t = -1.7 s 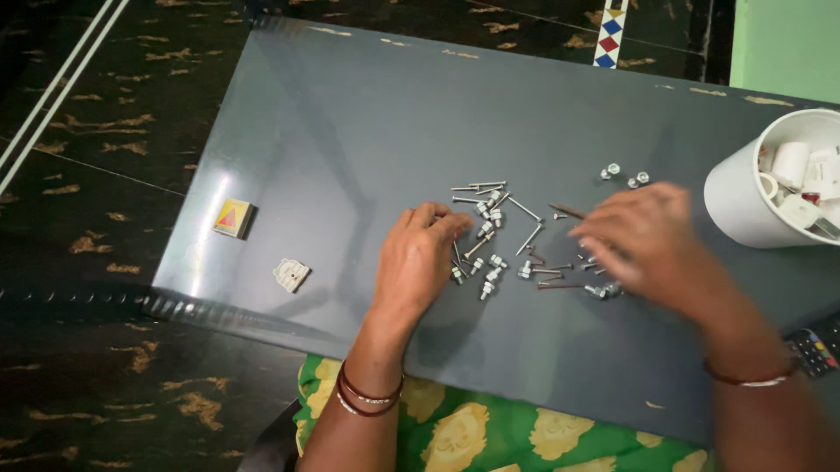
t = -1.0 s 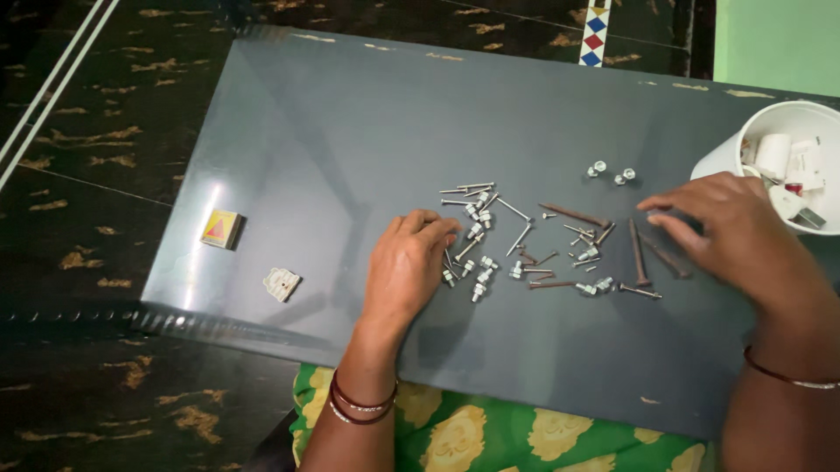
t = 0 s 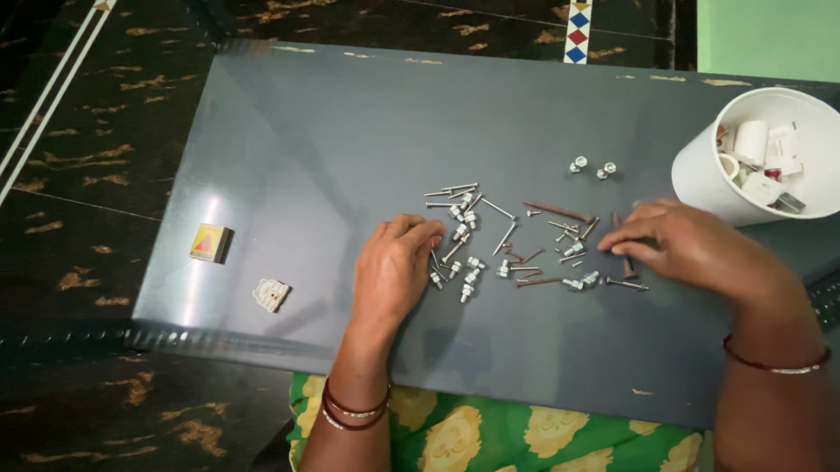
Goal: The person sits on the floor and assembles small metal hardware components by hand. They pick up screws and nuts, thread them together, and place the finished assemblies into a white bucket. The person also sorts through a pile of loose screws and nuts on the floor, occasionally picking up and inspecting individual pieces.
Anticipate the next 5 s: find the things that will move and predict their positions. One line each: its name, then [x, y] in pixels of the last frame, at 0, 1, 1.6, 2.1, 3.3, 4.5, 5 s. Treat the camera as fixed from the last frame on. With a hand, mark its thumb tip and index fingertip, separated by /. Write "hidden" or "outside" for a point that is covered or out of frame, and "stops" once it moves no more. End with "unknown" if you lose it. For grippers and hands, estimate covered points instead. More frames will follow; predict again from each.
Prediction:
long silver screw with nut: [627, 285] hidden [555, 274] [557, 278] [545, 272] stops
left hand: [436, 237]/[438, 227] [433, 235]/[436, 224] [553, 295]/[546, 267] [542, 286]/[539, 278] [548, 290]/[527, 271] [551, 295]/[532, 269] [546, 286]/[533, 270]
right hand: [619, 257]/[605, 243] [604, 290]/[615, 280] [579, 274]/[570, 270] [577, 286]/[568, 274] [573, 284]/[563, 266] [578, 288]/[574, 271] [581, 292]/[579, 275]

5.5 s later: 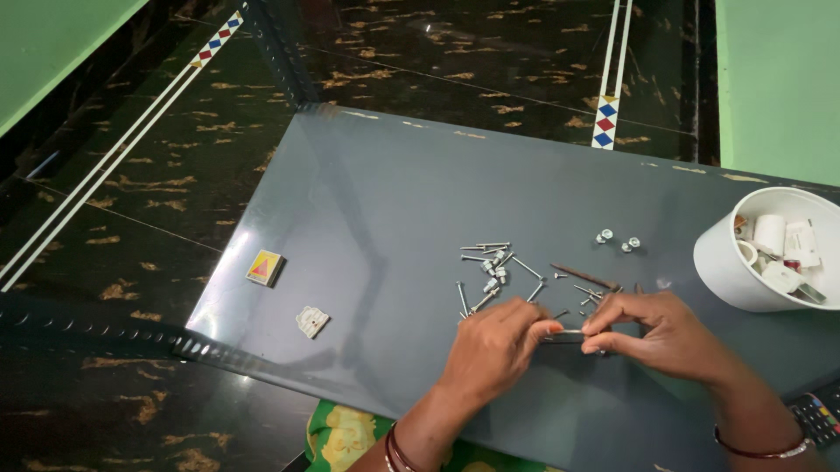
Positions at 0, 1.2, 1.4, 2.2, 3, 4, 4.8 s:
long silver screw with nut: [562, 332] [558, 328] [562, 333] [567, 320] [557, 316] stops
left hand: [560, 330]/[543, 318] [557, 335]/[546, 321] [559, 333]/[543, 319] [552, 330]/[548, 317] [544, 315]/[539, 311] [547, 332]/[537, 292] [547, 333]/[539, 295]
right hand: [593, 348]/[591, 334] [591, 348]/[590, 333] [588, 348]/[588, 334] [587, 324]/[583, 310] [577, 325]/[578, 311] stops

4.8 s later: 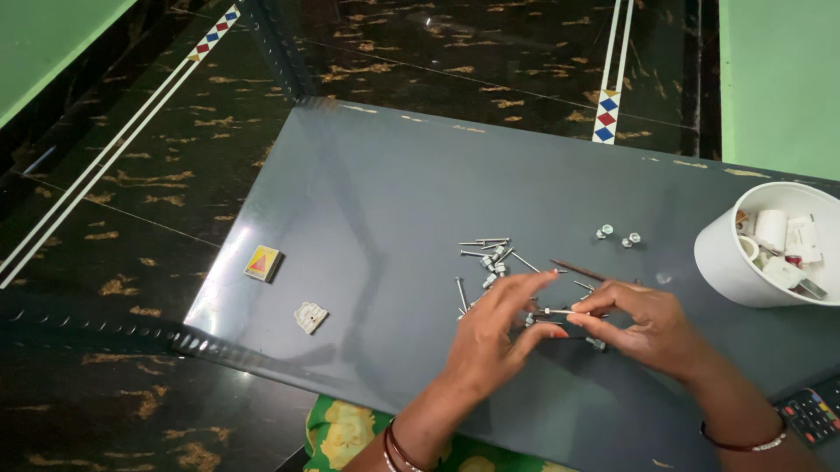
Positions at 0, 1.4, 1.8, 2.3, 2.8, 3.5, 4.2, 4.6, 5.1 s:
left hand: [549, 328]/[541, 290] [552, 323]/[544, 289] [540, 313]/[544, 299] [543, 319]/[543, 289] [546, 316]/[550, 298] [554, 329]/[547, 303] [553, 327]/[554, 311] [548, 319]/[549, 311] [549, 323]/[548, 314]

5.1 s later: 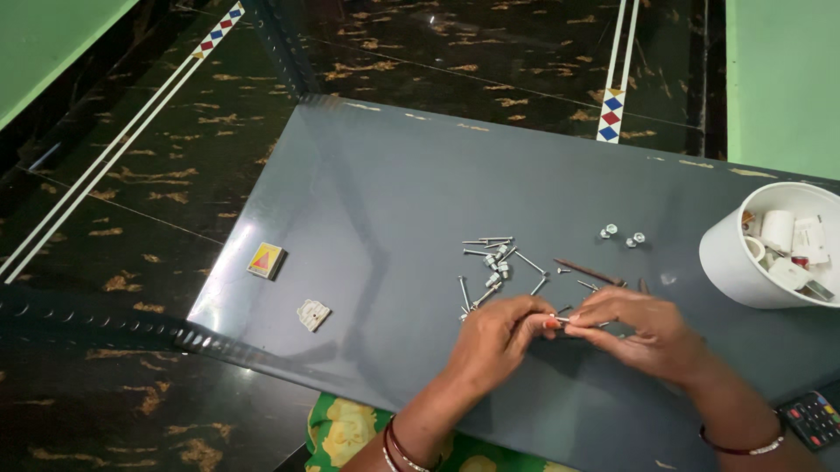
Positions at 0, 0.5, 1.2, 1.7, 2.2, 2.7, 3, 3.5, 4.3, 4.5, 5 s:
long silver screw with nut: [559, 319] [557, 319] [554, 316] [554, 315] [625, 264] [551, 310] [551, 307] [550, 308] [550, 306] [557, 313] [556, 320]
left hand: [551, 323]/[550, 314] [552, 324]/[551, 313] [551, 326]/[547, 300] [547, 317]/[548, 304] [547, 312]/[549, 295] [549, 314]/[551, 286] [540, 312]/[549, 294] [544, 315]/[539, 289] [543, 313]/[541, 287] [542, 309]/[546, 302] [546, 309]/[548, 310]
right hand: [582, 337]/[579, 322] [580, 337]/[578, 323] [579, 338]/[580, 321] [578, 339]/[580, 319] [631, 296]/[646, 278] [573, 330]/[576, 309] [571, 329]/[577, 311] [570, 331]/[575, 313] stops

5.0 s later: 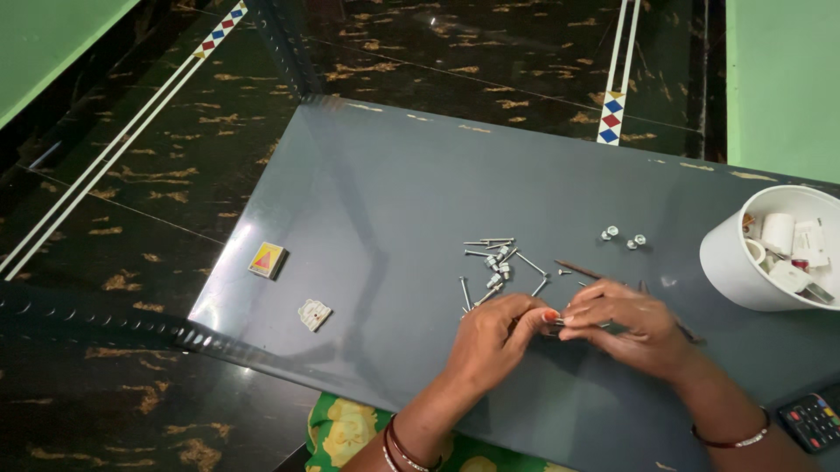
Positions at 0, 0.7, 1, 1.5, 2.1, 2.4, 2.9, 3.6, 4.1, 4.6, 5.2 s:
long silver screw with nut: [558, 321] [557, 309] [555, 308] [551, 309] [547, 308] [546, 308] [553, 316] [549, 311] [554, 315] [545, 313] [544, 312]
left hand: [547, 311]/[549, 312] [543, 307]/[543, 296] [540, 307]/[541, 299] [544, 310]/[540, 301] [541, 312]/[544, 295] [541, 312]/[538, 295] [543, 313]/[545, 303] stops
right hand: [571, 337]/[574, 320] [565, 325]/[568, 304] [569, 326]/[570, 306] [570, 330]/[571, 311] [567, 330]/[569, 310] [570, 331]/[569, 312] stops

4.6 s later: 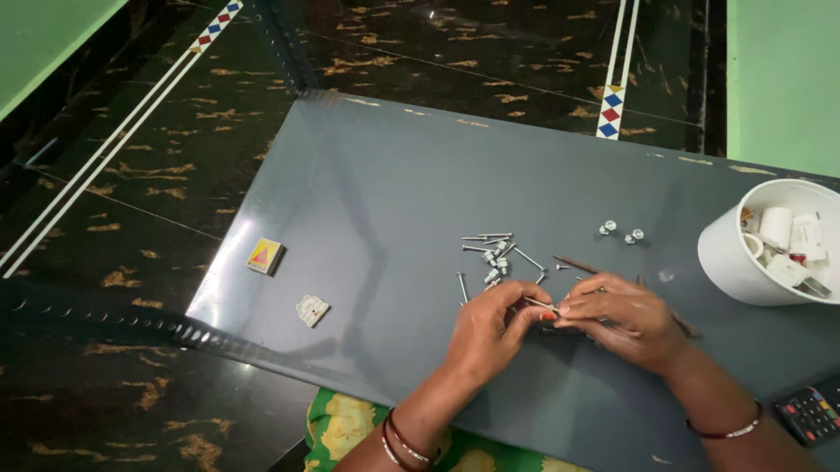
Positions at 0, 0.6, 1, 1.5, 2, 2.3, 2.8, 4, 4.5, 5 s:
long silver screw with nut: [545, 305] [544, 305] [551, 311] [551, 310] [540, 307] [544, 301] [544, 308] [810, 186] hidden hidden
left hand: [545, 310]/[542, 296] [545, 311]/[542, 295] [544, 309]/[543, 305] [543, 306]/[543, 302] [540, 311]/[543, 288] [537, 302]/[541, 285] [537, 309]/[542, 297] [491, 260]/[499, 246] [388, 223]/[405, 203] [415, 225]/[427, 211]
right hand: [567, 327]/[566, 310] [567, 325]/[567, 310] [565, 328]/[562, 311] [566, 328]/[564, 309] [559, 329]/[562, 308] [567, 326]/[569, 306] [561, 330]/[566, 302] [819, 203]/[812, 202] [801, 205]/[809, 200] [639, 240]/[646, 234]

